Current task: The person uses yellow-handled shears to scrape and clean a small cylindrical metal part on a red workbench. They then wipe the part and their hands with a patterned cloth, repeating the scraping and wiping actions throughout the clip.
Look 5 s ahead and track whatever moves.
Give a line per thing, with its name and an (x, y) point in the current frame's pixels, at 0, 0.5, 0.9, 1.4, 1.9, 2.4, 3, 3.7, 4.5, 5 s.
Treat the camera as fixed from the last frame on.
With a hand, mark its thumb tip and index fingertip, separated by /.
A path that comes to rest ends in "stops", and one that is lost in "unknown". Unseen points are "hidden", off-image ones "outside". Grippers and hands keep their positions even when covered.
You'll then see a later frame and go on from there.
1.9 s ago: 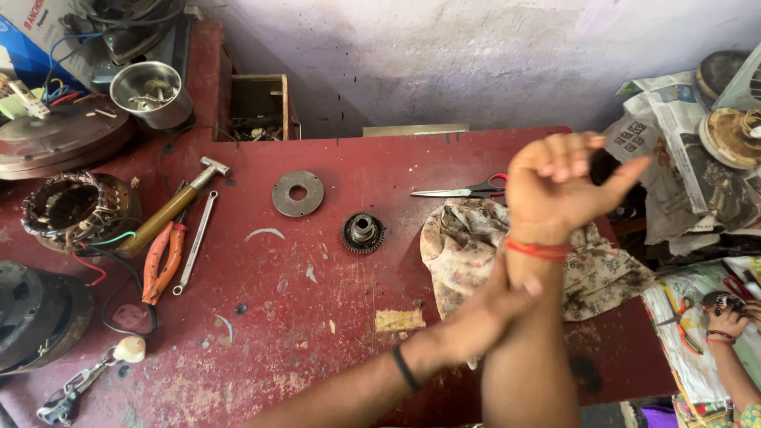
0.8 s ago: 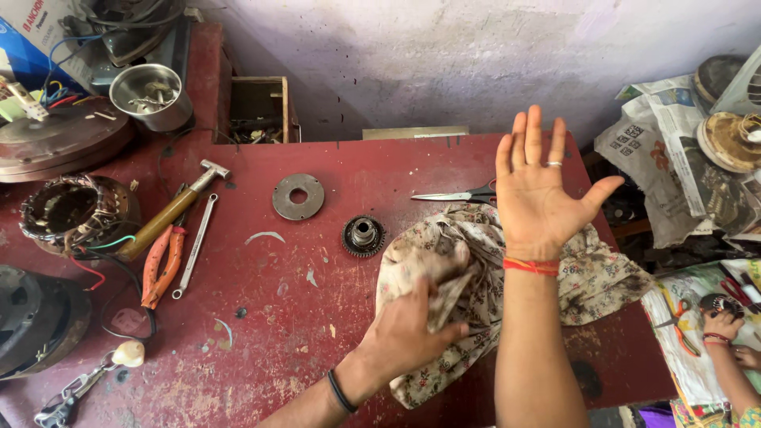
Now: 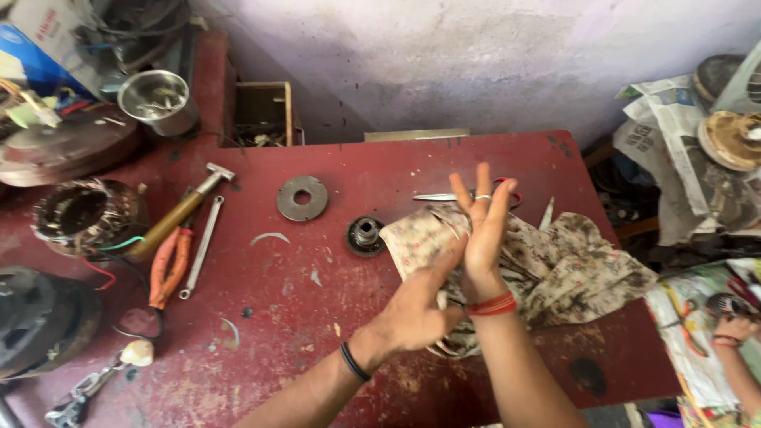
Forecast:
floral patterned cloth: (521, 271) (509, 269) (511, 264) (497, 277) (507, 261) (516, 262) (522, 278) (528, 282) (529, 290) (516, 281)
black cylindrical metal gear part: (366, 235) (366, 235) (366, 235) (366, 235) (366, 235) (366, 235) (366, 235) (359, 232) (351, 230) (347, 231)
left hand: (450, 311)/(457, 236) (419, 240)/(447, 251) (395, 222)/(446, 244) (406, 262)/(417, 269) (393, 257)/(408, 253) (357, 241)/(420, 253) (369, 305)/(373, 280) (365, 258)/(338, 201) (364, 253)/(333, 204) (358, 254)/(334, 206)
right hand: (518, 186)/(489, 167) (476, 179)/(491, 159) (478, 173)/(491, 155) (526, 187)/(474, 152) (429, 266)/(413, 224) (452, 261)/(454, 247) (505, 327)/(502, 318) (441, 296)/(439, 276) (434, 290)/(430, 277) (407, 272)/(406, 257)

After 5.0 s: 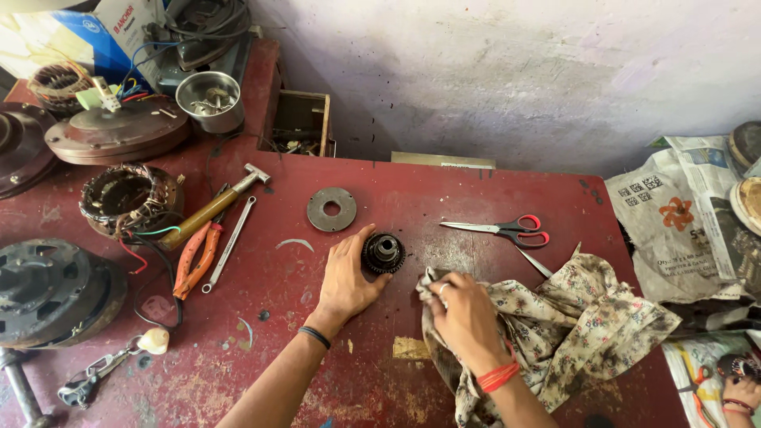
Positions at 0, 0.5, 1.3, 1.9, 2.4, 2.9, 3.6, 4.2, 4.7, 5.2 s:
floral patterned cloth: (547, 327) (523, 311) (527, 305) (523, 310) (516, 317) (525, 311) (512, 284) stops
left hand: (387, 276)/(371, 226) (388, 277)/(373, 227) (393, 277)/(366, 222) (393, 279)/(367, 221) (387, 284)/(375, 224) (388, 282)/(376, 222) (391, 282)/(366, 226) (392, 284)/(371, 230) (389, 289)/(372, 242) (389, 291)/(372, 246)
right hand: (433, 300)/(433, 285) (413, 250)/(409, 241) (433, 269)/(411, 259) (420, 269)/(409, 265) (490, 269)/(503, 250) (467, 296)/(465, 290) (422, 272)/(410, 261) (416, 284)/(409, 277) (422, 284)/(409, 272) (428, 273)/(418, 267)

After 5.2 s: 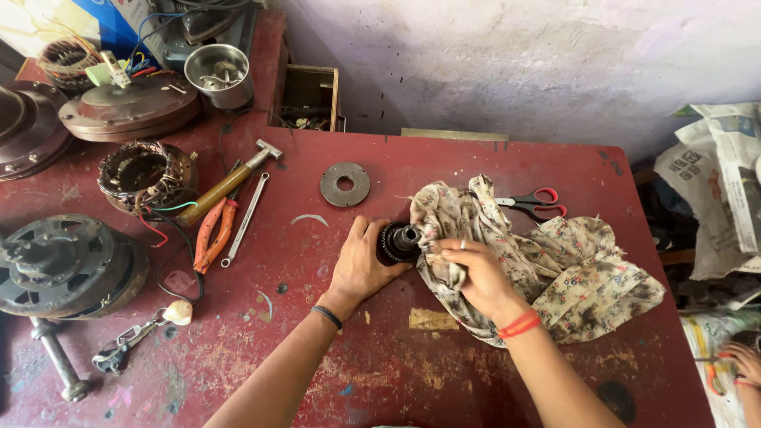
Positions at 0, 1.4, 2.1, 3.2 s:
left hand: (406, 267)/(388, 223) (405, 276)/(393, 223) (408, 272)/(389, 217) (407, 271)/(388, 206)
right hand: (445, 249)/(435, 244) (442, 271)/(429, 256) (466, 237)/(454, 222) (490, 224)/(500, 220)

